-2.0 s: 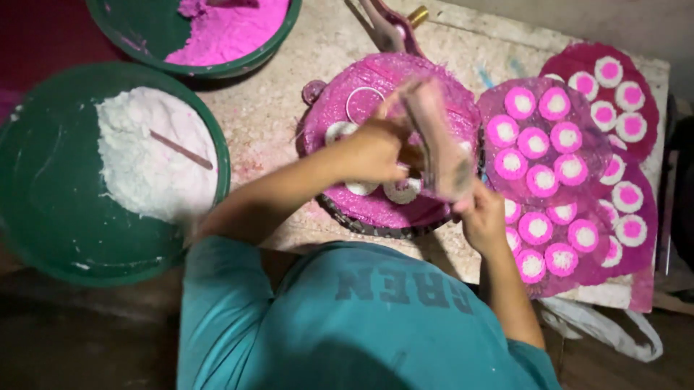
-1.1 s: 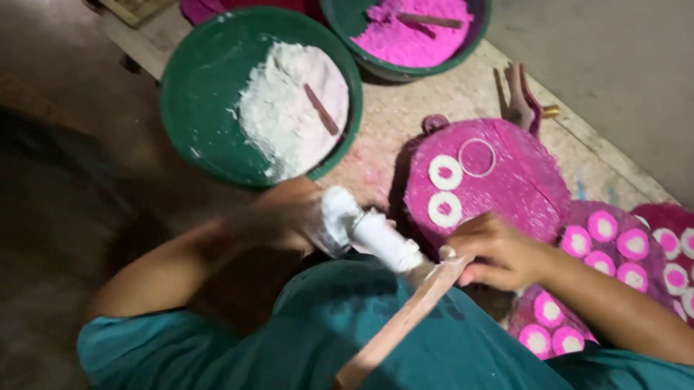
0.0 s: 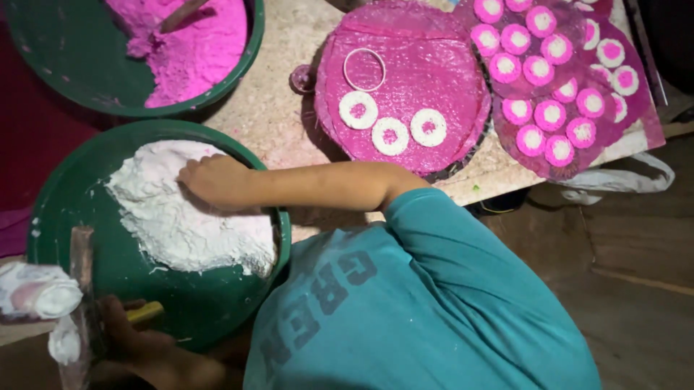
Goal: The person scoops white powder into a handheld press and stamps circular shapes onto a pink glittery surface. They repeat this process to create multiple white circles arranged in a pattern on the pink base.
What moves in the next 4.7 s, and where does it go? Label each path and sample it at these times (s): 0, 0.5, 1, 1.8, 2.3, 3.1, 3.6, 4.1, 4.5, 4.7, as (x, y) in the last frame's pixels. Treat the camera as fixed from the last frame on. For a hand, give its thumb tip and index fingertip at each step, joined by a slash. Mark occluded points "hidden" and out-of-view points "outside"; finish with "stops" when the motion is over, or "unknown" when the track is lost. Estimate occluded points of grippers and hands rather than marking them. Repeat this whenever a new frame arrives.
wooden hand press with brass nozzle: (63, 320) (33, 342) (15, 368) (23, 326) (151, 245) (44, 264) (59, 262) (75, 243) (85, 230) (56, 244)
wooden-handled knife with white residue: hidden (146, 168) (168, 234) (219, 227) (213, 207) (203, 202) (195, 198) (193, 187) (198, 188) (210, 174)
left hand: (121, 305)/(100, 303) (112, 308)/(76, 310) (130, 280)/(86, 280) (140, 282)/(78, 280) (177, 260)/(114, 237) (98, 257)/(43, 256) (90, 244)/outside (103, 231)/outside (110, 227)/(8, 229) (110, 229)/(27, 229)
right hand: (188, 192)/(191, 181) (175, 167)/(160, 157) (213, 229)/(196, 224) (269, 218)/(251, 212) (211, 237)/(192, 232) (241, 222)/(184, 224) (213, 229)/(178, 222) (216, 212)/(187, 200) (213, 209)/(186, 200) (229, 196)/(204, 189)

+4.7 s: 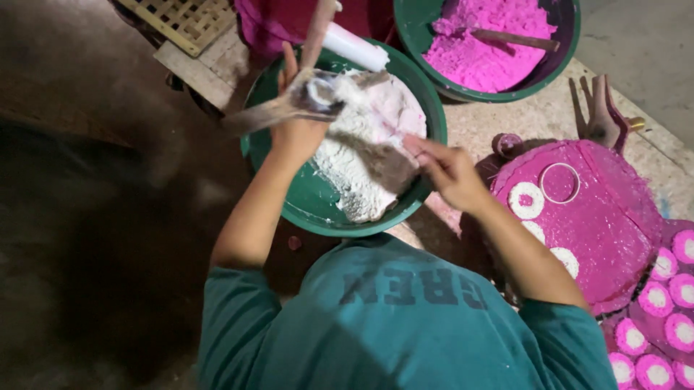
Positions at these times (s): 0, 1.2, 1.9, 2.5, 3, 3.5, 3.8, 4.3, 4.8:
wooden hand press with brass nozzle: (312, 81) (307, 126) (281, 86) (490, 207) (546, 256) (654, 263) (674, 268) (577, 228) (571, 200)
wooden-handled knife with white residue: (393, 130) (410, 84) (395, 117) (370, 104) stops
round tray with pink glittery sheets: (577, 225) (577, 225) (577, 225) (577, 225) (577, 225) (566, 206) (565, 214) (603, 216) (603, 216)
left hand: (338, 103)/(316, 59) (295, 169)/(303, 158) (297, 124)/(304, 129) (460, 210)/(463, 192) (518, 287)/(523, 276) (536, 142)/(535, 127) (498, 172)/(503, 157) (539, 137)/(601, 137) (526, 110)/(551, 128)
right hand: (417, 159)/(406, 138) (469, 105)/(427, 73) (405, 130)/(405, 96) (568, 225)/(593, 163) (566, 280)/(621, 244) (620, 324)/(615, 286) (637, 323)/(611, 285) (613, 271)/(558, 273) (612, 229)/(582, 253)

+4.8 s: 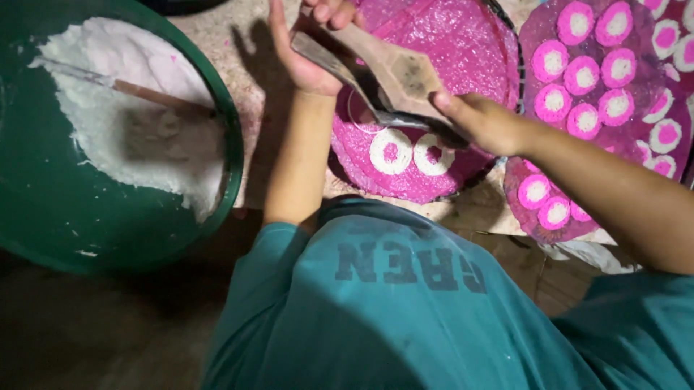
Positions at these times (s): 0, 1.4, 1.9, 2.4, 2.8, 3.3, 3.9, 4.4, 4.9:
wooden hand press with brass nozzle: (388, 85) (464, 35) (546, 80) (586, 122) (456, 91) (429, 78) (417, 59) (559, 63) (584, 112)
thin white guide ring: (369, 112) (369, 112) (376, 91) (430, 91) hidden hidden hidden (413, 90) (409, 95)
left hand: outside/(311, 9) (356, 51)/(361, 10) (368, 124)/(376, 45) (422, 121)/(452, 41) outside/(426, 6) outside/(369, 22) outside/(362, 4) (419, 111)/(414, 42) (403, 108)/(411, 96)
right hand: (441, 96)/(440, 127) (505, 60)/(490, 85) (581, 132)/(519, 124) (600, 178)/(541, 160) (499, 109)/(485, 149) (471, 89)/(478, 124) (458, 80)/(461, 102) (590, 105)/(553, 125) (591, 173)/(542, 172)

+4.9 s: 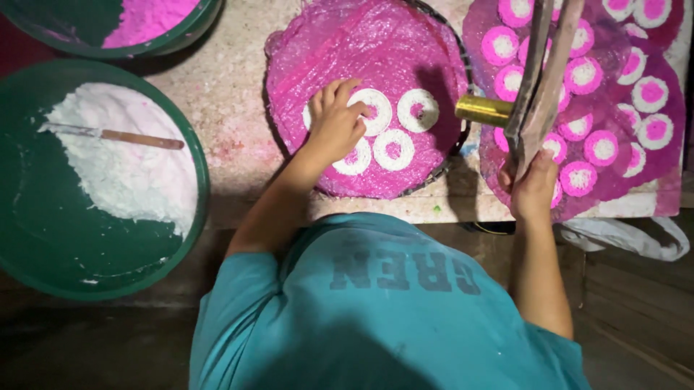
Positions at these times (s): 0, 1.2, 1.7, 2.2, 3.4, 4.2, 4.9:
wooden hand press with brass nozzle: (534, 92) (335, 277) (233, 319) (151, 162) outside outside (56, 189)
wooden-handled knife with white residue: (114, 135) (114, 135) (114, 135) (114, 135) (72, 82) (124, 140) hidden
thin white guide ring: (367, 110) (331, 77) stops
left hand: (362, 123)/(367, 111) (379, 266)/(391, 244) (205, 286)/(209, 278) (142, 217)/(178, 206) (5, 209)/outside outside (100, 202)/(52, 175)
right hand: (554, 150)/(512, 158) (423, 252)/(437, 217) (305, 322)/(321, 289) (157, 115)/(122, 91) (75, 97)/(63, 88) (120, 160)/(116, 148) (32, 209)/(16, 198)

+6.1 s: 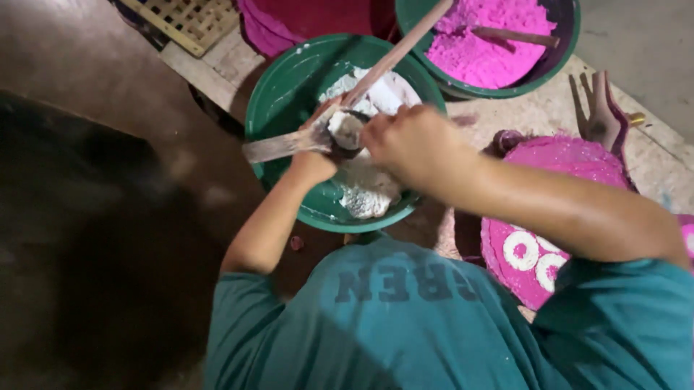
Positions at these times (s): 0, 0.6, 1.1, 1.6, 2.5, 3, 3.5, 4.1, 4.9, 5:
wooden hand press with brass nozzle: (345, 117) (301, 87) (270, 55) (503, 191) (671, 285) outside (676, 266) (608, 213) (580, 188) (575, 185)
wooden-handled knife with white residue: hidden (358, 150) (372, 152) (388, 148) (423, 139) stops
thin white guide ring: (567, 186) (567, 186) (567, 186) (567, 186) (567, 186) (567, 186) (551, 214) (542, 213) stops
round tray with pink glittery sheets: (564, 219) (564, 219) (564, 219) (564, 219) (569, 209) (571, 197) (587, 209) stops
left hand: (360, 147)/(344, 102) (331, 91)/(299, 54) (298, 82)/(273, 51) (452, 219)/(475, 193) (548, 154)/(551, 121) (481, 193)/(478, 157) (538, 231)/(551, 209) (555, 111)/(582, 126) (539, 101)/(553, 119) (530, 97)/(546, 117)
right hand: (392, 146)/(384, 134) (383, 162)/(369, 137) (388, 162)/(375, 139) (613, 172)/(616, 91) (615, 347)/(604, 297) (645, 338)/(638, 292) (643, 330)/(627, 281) (656, 246)/(601, 274) (610, 225)/(592, 236) (601, 223)/(581, 233)

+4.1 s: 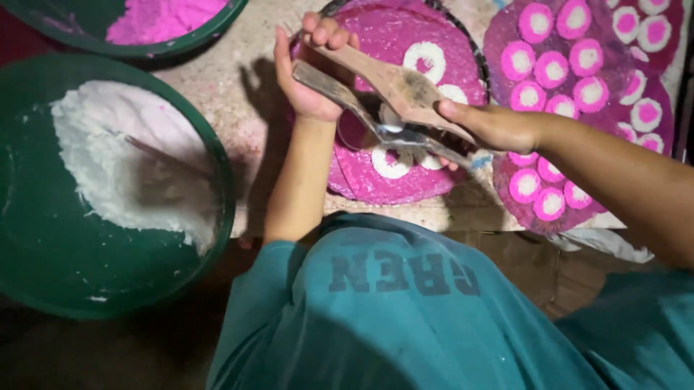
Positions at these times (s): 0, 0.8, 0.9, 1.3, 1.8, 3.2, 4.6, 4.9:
wooden hand press with brass nozzle: (393, 100) (362, 87) (355, 88) (395, 107) (511, 99) (376, 57) (506, 71) (511, 95)
thin white guide ring: (358, 128) (358, 128) (358, 128) (358, 128) (353, 122) (374, 80) stops
left hand: (274, 28)/(307, 29) (262, 21)/(289, 33) (248, 23)/(280, 36) (310, 61)/(339, 59) (355, 149)/(353, 78) outside/(310, 13) (349, 91)/(352, 67) (346, 91)/(353, 54)
right hand: (446, 106)/(434, 149) (402, 109)/(410, 119) (395, 112)/(399, 123) (447, 121)/(446, 140) (548, 149)/(490, 135) (413, 68)/(429, 103) (535, 113)/(492, 124) (526, 141)/(486, 144)

